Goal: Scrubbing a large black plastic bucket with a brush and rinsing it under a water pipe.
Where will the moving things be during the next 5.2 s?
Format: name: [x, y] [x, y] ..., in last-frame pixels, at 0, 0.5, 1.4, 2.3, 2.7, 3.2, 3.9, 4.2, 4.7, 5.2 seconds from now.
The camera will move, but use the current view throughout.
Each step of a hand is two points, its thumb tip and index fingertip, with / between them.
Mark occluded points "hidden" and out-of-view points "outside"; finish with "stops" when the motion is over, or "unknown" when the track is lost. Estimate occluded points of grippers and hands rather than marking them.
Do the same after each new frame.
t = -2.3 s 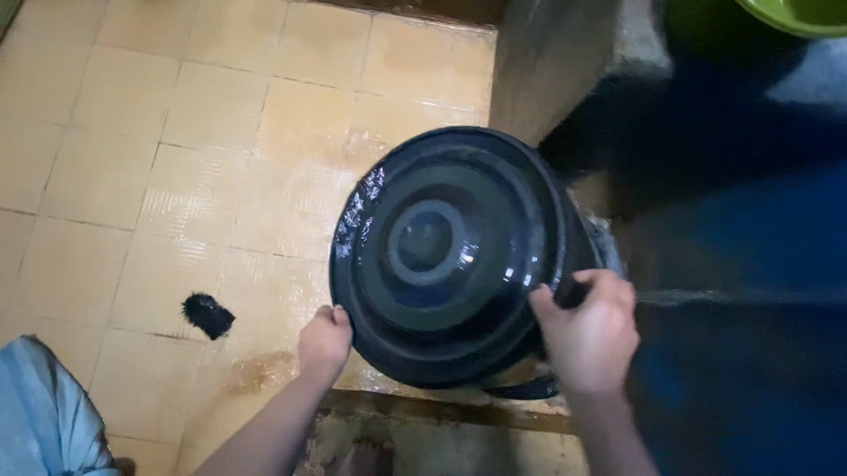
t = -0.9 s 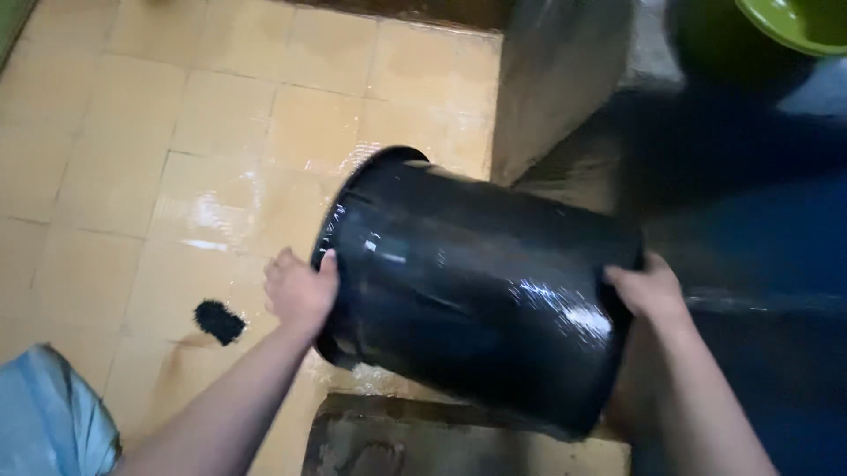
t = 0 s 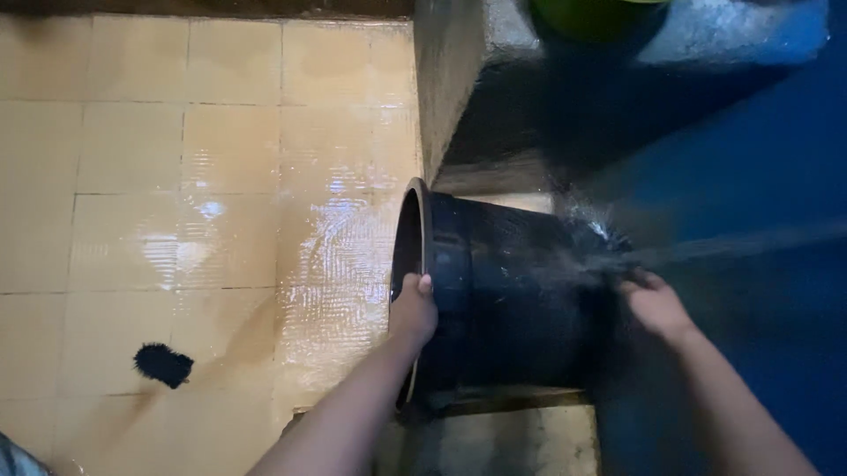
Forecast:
large black plastic bucket: [503, 297] [515, 302] [486, 308] [498, 308] [509, 322] [504, 342] [498, 285] [491, 289] [494, 295] [484, 334]
left hand: [426, 277]/[424, 285] [442, 281]/[432, 286] [416, 300]/[407, 313] [419, 278]/[405, 298] [408, 292]/[396, 303] [406, 273]/[390, 304] [382, 319]/[377, 338] [387, 254]/[373, 271] [390, 299]/[382, 291] [351, 263]/[358, 282]
right hand: [621, 285]/[628, 276] [588, 297]/[600, 285] [554, 339]/[575, 339] [591, 368]/[562, 362] [648, 307]/[644, 313] [624, 353]/[618, 347] [639, 288]/[636, 290] [571, 284]/[597, 262] [577, 304]/[597, 291] [595, 312]/[633, 310]

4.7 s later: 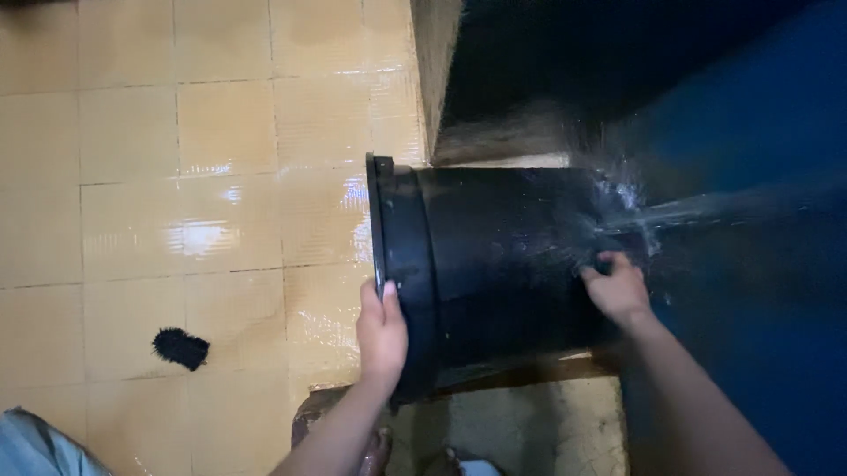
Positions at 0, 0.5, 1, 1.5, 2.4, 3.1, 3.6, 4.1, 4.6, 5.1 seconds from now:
large black plastic bucket: [496, 271] [492, 312] [511, 313] [507, 252] [495, 274] [316, 302] [389, 276] [382, 252] [293, 179] [281, 210]
left hand: [388, 285]/[380, 277] [345, 251]/[356, 271] [367, 261]/[373, 294] [378, 261]/[377, 286] [385, 256]/[378, 272] [456, 256]/[437, 268] [293, 370]/[258, 346] [232, 367]/[198, 372] [157, 324]/[126, 323] [229, 324]/[219, 318]
right hand: [585, 272]/[604, 257] [604, 279]/[644, 273] [645, 289]/[640, 292] [632, 298]/[633, 298] [659, 216]/[643, 213] [464, 335]/[471, 297] [496, 355]/[516, 325] [463, 347]/[472, 345] [384, 260]/[390, 264] [429, 141]/[425, 141]

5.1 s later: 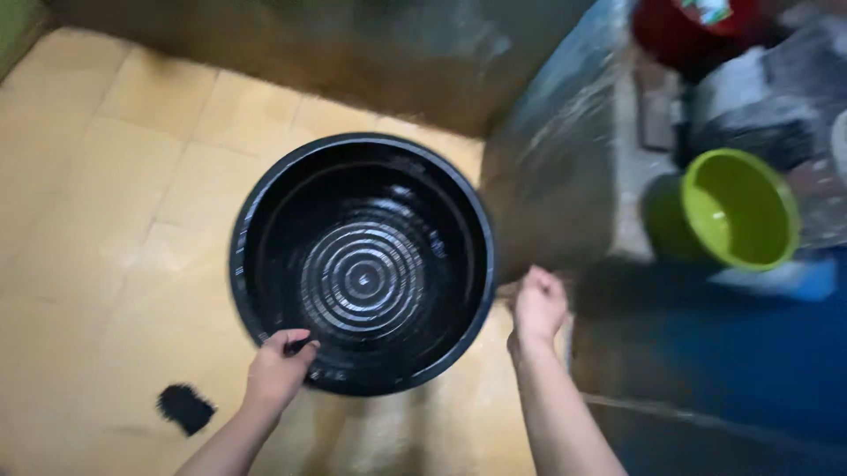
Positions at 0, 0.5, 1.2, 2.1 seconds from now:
red plastic bowl with packets: [696, 29] [696, 29] [696, 29] [619, 92]
left hand: [315, 344]/[303, 336] [530, 180]/[513, 169] [645, 37]/outside [549, 95]/[537, 82]
right hand: [531, 271]/[527, 269] [706, 130]/[710, 119] [706, 99]/[704, 93] [648, 146]/[649, 129]

